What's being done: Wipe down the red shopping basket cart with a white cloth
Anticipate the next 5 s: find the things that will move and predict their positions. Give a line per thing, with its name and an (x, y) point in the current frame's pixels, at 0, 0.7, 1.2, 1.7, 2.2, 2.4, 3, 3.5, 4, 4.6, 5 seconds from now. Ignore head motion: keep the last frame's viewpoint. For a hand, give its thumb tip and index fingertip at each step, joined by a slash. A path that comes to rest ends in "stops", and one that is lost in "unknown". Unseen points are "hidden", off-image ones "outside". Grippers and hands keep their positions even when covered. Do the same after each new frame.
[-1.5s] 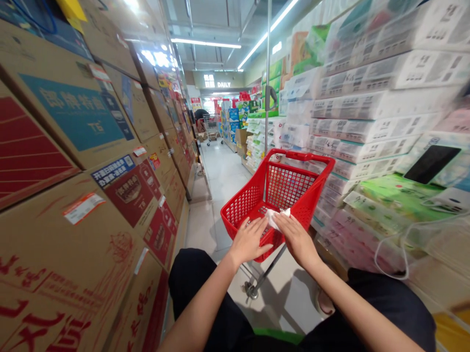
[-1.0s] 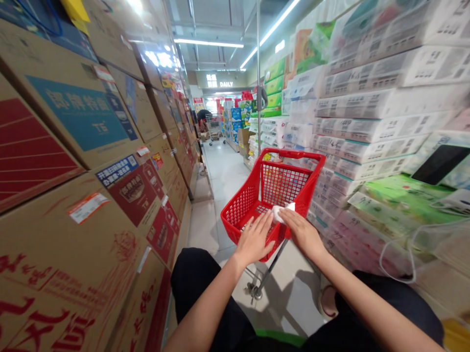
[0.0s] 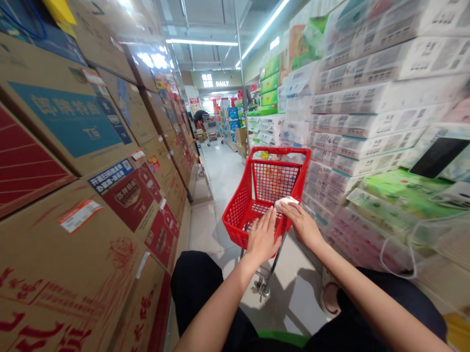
white cloth: (285, 204) (286, 204) (293, 214) (289, 223) (315, 211) (308, 223) (316, 219) (320, 220) (325, 209) (287, 203) (317, 203)
left hand: (279, 235)/(276, 210) (257, 235)/(255, 211) (263, 237)/(267, 217) (275, 231)/(275, 217) (297, 241)/(298, 223) (301, 249)/(305, 221) (283, 219)/(284, 208) (298, 218)/(293, 207) (266, 210)/(266, 198) (277, 216)/(275, 202) (279, 218)/(276, 201)
right hand: (292, 220)/(277, 206) (296, 222)/(281, 205) (310, 239)/(295, 220) (294, 246)/(279, 225) (321, 229)/(309, 211) (305, 244)/(294, 224) (322, 240)/(310, 220) (312, 238)/(309, 217) (331, 232)/(324, 209) (286, 219)/(276, 202) (317, 218)/(308, 200)

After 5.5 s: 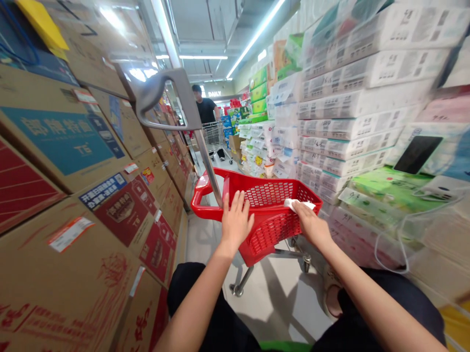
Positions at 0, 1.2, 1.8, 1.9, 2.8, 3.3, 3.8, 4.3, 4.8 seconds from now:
red shopping basket cart: (260, 211) (264, 211) (270, 211) (269, 212) (267, 211) (265, 205) (260, 208) (255, 205) (251, 203)
white cloth: (298, 204) (265, 209) (270, 208) (273, 208) (303, 204) (279, 210) (313, 209) (293, 217) (273, 224)
left hand: (254, 214)/(252, 201) (255, 219)/(258, 192) (261, 219)/(265, 192) (260, 220)/(265, 193) (257, 219)/(261, 203) (268, 230)/(266, 205) (267, 232)/(269, 208) (259, 219)/(250, 201) (259, 224)/(260, 211)
right hand: (303, 219)/(292, 203) (268, 222)/(255, 206) (267, 223)/(255, 206) (278, 222)/(265, 206) (308, 211)/(298, 203) (281, 224)/(269, 209) (324, 219)/(313, 209) (304, 229)/(292, 219) (288, 240)/(273, 229)

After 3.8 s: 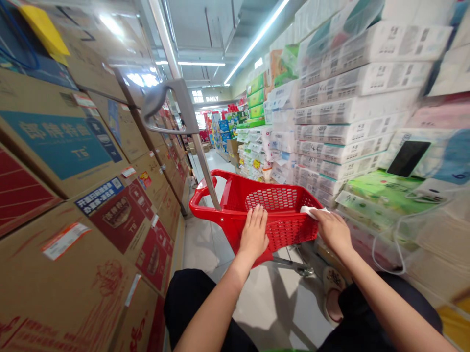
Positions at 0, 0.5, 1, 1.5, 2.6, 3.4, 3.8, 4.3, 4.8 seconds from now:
red shopping basket cart: (259, 211) (254, 209) (251, 207) (250, 206) (246, 212) (248, 210) (250, 211) (252, 213) (258, 215)
white cloth: (311, 212) (292, 220) (273, 228) (274, 222) (294, 222) (297, 221) (300, 219) (280, 220) (297, 218)
left hand: (267, 236)/(268, 211) (259, 222)/(250, 204) (259, 228)/(260, 214) (268, 234)/(267, 214) (274, 244)/(276, 219) (262, 233)/(266, 210) (254, 228)/(251, 210) (257, 233)/(258, 210) (268, 235)/(270, 212)
right hand: (323, 222)/(312, 212) (303, 232)/(292, 222) (288, 244)/(273, 232) (281, 236)/(270, 223) (303, 240)/(290, 223) (307, 239)/(296, 220) (302, 232)/(292, 215) (287, 237)/(275, 220) (298, 234)/(286, 215)

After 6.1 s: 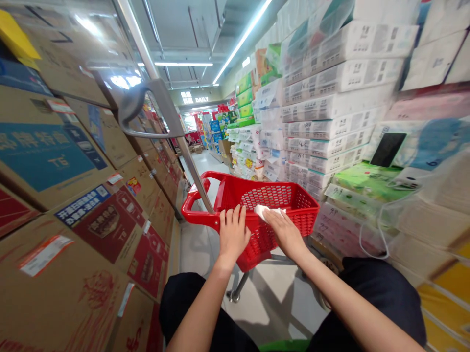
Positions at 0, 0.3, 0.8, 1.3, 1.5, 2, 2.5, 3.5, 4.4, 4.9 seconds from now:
red shopping basket cart: (253, 215) (256, 214) (259, 207) (257, 202) (258, 201) (254, 207) (250, 205) (232, 209) stops
white cloth: (268, 211) (292, 207) (257, 204) (284, 198) (273, 201) (291, 202) (293, 209) (274, 224) (278, 213) (278, 214)
left hand: (247, 227)/(246, 208) (251, 224)/(250, 207) (251, 215)/(250, 195) (247, 213)/(247, 194) (256, 214)/(254, 195) (254, 220)/(258, 203) (269, 215)/(265, 204) (253, 223)/(253, 213) stops
right hand: (278, 229)/(263, 214) (300, 223)/(286, 208) (260, 216)/(248, 204) (289, 205)/(278, 199) (273, 208)/(265, 201) (297, 211)/(286, 202) (294, 218)/(283, 209) (289, 231)/(274, 223) (291, 224)/(277, 213) (292, 222)/(278, 212)

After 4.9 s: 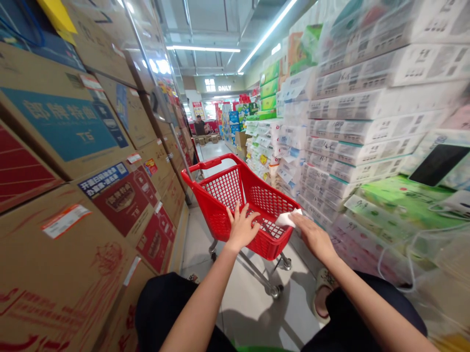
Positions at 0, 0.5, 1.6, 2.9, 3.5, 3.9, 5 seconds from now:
red shopping basket cart: (241, 205) (242, 205) (243, 204) (243, 209) (240, 209) (240, 209) (262, 208)
white cloth: (288, 218) (283, 233) (278, 233) (268, 233) (265, 226) (263, 214) (266, 216)
left hand: (256, 224)/(260, 215) (271, 230)/(273, 217) (278, 246)/(269, 222) (253, 254)/(258, 236) (262, 249)/(260, 227) (259, 252)/(258, 229) (235, 245)/(234, 223)
right hand: (302, 230)/(289, 217) (286, 251)/(274, 235) (290, 249)/(274, 236) (281, 240)/(266, 233) (275, 228)/(261, 220) (274, 216)/(263, 209) (274, 228)/(261, 215)

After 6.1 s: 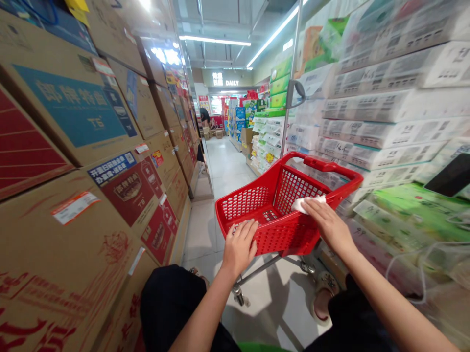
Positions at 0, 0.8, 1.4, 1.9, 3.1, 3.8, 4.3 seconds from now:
red shopping basket cart: (285, 209) (282, 207) (282, 208) (281, 208) (285, 211) (289, 211) (295, 212)
white cloth: (307, 203) (325, 196) (311, 205) (299, 209) (288, 218) (293, 218) (273, 227)
left hand: (253, 241)/(260, 222) (282, 240)/(283, 216) (284, 242)/(284, 217) (285, 242)/(285, 218) (266, 243)/(264, 219) (255, 245)/(255, 222) (257, 243)/(257, 220)
right hand: (315, 219)/(302, 204) (331, 212)/(318, 197) (326, 222)/(310, 208) (304, 226)/(292, 211) (299, 233)/(286, 217) (301, 232)/(287, 215) (285, 244)/(270, 226)

